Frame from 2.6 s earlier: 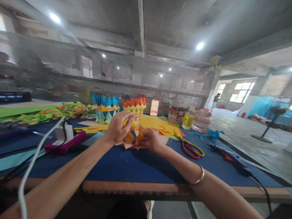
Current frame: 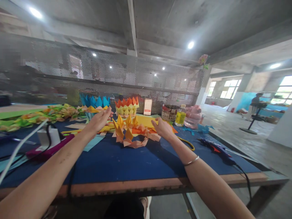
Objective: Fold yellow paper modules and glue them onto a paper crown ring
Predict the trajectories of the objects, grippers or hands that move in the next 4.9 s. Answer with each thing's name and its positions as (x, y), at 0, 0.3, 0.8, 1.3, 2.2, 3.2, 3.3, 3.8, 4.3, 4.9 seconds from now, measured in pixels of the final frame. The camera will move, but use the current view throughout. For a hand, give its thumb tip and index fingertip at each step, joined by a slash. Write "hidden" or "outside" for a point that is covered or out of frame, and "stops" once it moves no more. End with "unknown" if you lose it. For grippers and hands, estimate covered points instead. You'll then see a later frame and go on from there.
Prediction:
peach and yellow paper crown ring: (131, 135) (134, 136) (134, 137) (133, 141) stops
yellow folded paper module: hidden (157, 125) (161, 130) (157, 117) (148, 119) (141, 120) (142, 120) (143, 117) (146, 117) (146, 118)
left hand: (111, 107)/(113, 115) (129, 122)/(129, 121) (138, 140)/(132, 144) (140, 125)/(140, 126) (149, 121)/(147, 124) (142, 112)/(141, 111) (143, 112)/(142, 109) (143, 116)/(144, 111) (143, 122)/(141, 109) (145, 118)/(143, 115)
right hand: (152, 121)/(155, 122) (158, 124)/(158, 126) (161, 130)/(163, 127) (161, 118)/(160, 117) (151, 118)/(148, 118) (143, 124)/(144, 127) (143, 123)/(145, 127) (148, 120)/(148, 122) (154, 117)/(152, 120) (152, 120)/(151, 113)

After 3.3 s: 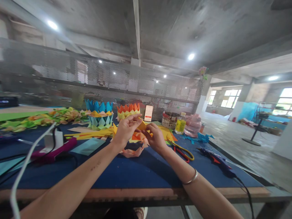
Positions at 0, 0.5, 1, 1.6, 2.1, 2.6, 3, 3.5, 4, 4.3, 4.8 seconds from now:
dark blue hot glue gun: (218, 159) (218, 159) (218, 159) (218, 159) (218, 159) (218, 159) (218, 159) (218, 159) (218, 159) (215, 142) (174, 137)
left hand: (144, 120)/(143, 116) (144, 123)/(145, 118) (144, 128)/(142, 116) (146, 125)/(144, 122) (145, 126)/(147, 126) (147, 128)/(148, 128) (146, 126)/(146, 126) (146, 125)/(144, 125) (146, 126)/(144, 126) (145, 124)/(144, 126) (143, 122)/(143, 126)
right hand: (143, 130)/(145, 133) (149, 126)/(148, 129) (154, 124)/(153, 127) (152, 127)/(152, 120) (149, 127)/(147, 127) (148, 127)/(146, 125) (149, 127)/(147, 121) (183, 143)/(182, 145) (222, 167)/(231, 170) (210, 153)/(214, 155) (170, 146)/(171, 144)

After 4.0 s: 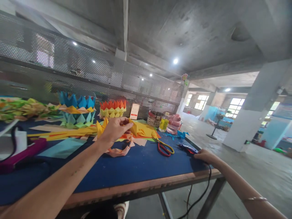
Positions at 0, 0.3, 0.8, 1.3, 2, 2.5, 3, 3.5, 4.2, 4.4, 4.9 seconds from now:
dark blue hot glue gun: (191, 150) (190, 138) (162, 135) (148, 135) (147, 135) (149, 136) (151, 139) (180, 137) (186, 146) (183, 144) (187, 148)
left hand: (135, 124)/(133, 124) (134, 123)/(133, 124) (132, 121)/(132, 124) (131, 120)/(131, 124) (132, 121)/(131, 125) (131, 119)/(130, 123) (129, 118)/(130, 121) (130, 118)/(129, 122) (130, 119)/(129, 124) (130, 120)/(129, 124) (129, 121)/(130, 125)
right hand: (193, 157)/(198, 158) (186, 147)/(188, 147) (157, 142)/(157, 141) (148, 141)/(149, 140) (147, 140)/(149, 139) (148, 142)/(150, 139) (150, 144)/(151, 142) (179, 141)/(179, 145) (186, 145)/(191, 152) (182, 141)/(183, 143) (133, 125)/(130, 126)

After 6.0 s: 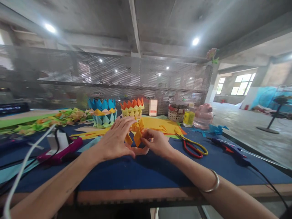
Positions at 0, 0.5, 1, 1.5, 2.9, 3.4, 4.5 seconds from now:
left hand: (135, 154)/(138, 121) (135, 150)/(138, 124) (137, 148)/(138, 124) (137, 147)/(138, 124) (137, 147)/(137, 124) (137, 145)/(137, 125) (137, 144)/(136, 141)
right hand: (142, 139)/(142, 140) (142, 142)/(143, 143) (142, 144)/(143, 145) (141, 144)/(143, 144) (133, 152)/(139, 141) (135, 152)/(139, 141) (139, 149)/(140, 137)

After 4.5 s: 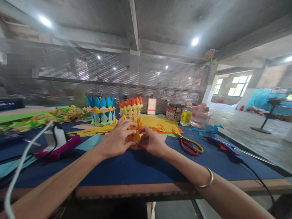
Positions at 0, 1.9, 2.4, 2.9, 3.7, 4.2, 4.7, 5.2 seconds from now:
peach and yellow paper crown ring: (135, 137) (133, 136) (131, 137) (131, 138) (134, 131) (132, 132) (132, 142) (132, 142)
yellow folded paper module: (137, 137) (137, 139) (128, 140) (126, 141) hidden hidden hidden hidden
yellow folded paper module: hidden hidden hidden hidden hidden (161, 130) (162, 122) (149, 120)
left hand: (136, 142)/(135, 139) (118, 116)/(115, 118) (122, 126)/(120, 127) (121, 120)/(120, 119) (142, 144)/(148, 138) (155, 135)/(159, 133) (142, 122)/(148, 124) (146, 125)/(150, 123)
right hand: (138, 146)/(138, 135) (147, 147)/(145, 143) (142, 146)/(143, 146) (137, 149)/(138, 140) (165, 131)/(166, 127) (162, 131)/(164, 127) (165, 125)/(163, 124) (151, 123)/(150, 117)

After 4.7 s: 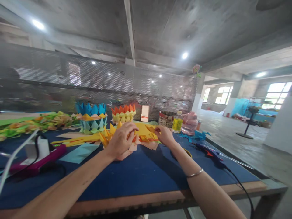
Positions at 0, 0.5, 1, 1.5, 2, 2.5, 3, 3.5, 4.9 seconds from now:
yellow folded paper module: (153, 130) (140, 128) (135, 128) (136, 130) (138, 132) (136, 133) (137, 133) (136, 133) (126, 128)
dark blue hot glue gun: (212, 154) (212, 154) (212, 154) (212, 154) (212, 154) (212, 154) (211, 152) (197, 128) (143, 134)
left hand: (133, 130)/(139, 132) (137, 133)/(141, 130) (139, 129)/(139, 130) (137, 126)/(136, 127) (140, 128)/(140, 130) (138, 129)/(138, 130) (138, 130)/(140, 131) (137, 127)/(137, 132) (127, 119)/(127, 124)
right hand: (156, 132)/(154, 131) (142, 131)/(141, 125) (136, 133)/(141, 140) (136, 136)/(139, 140) (139, 135)/(144, 141) (170, 139)/(168, 140) (212, 156)/(220, 159) (192, 131)/(196, 132) (141, 139)/(143, 140)

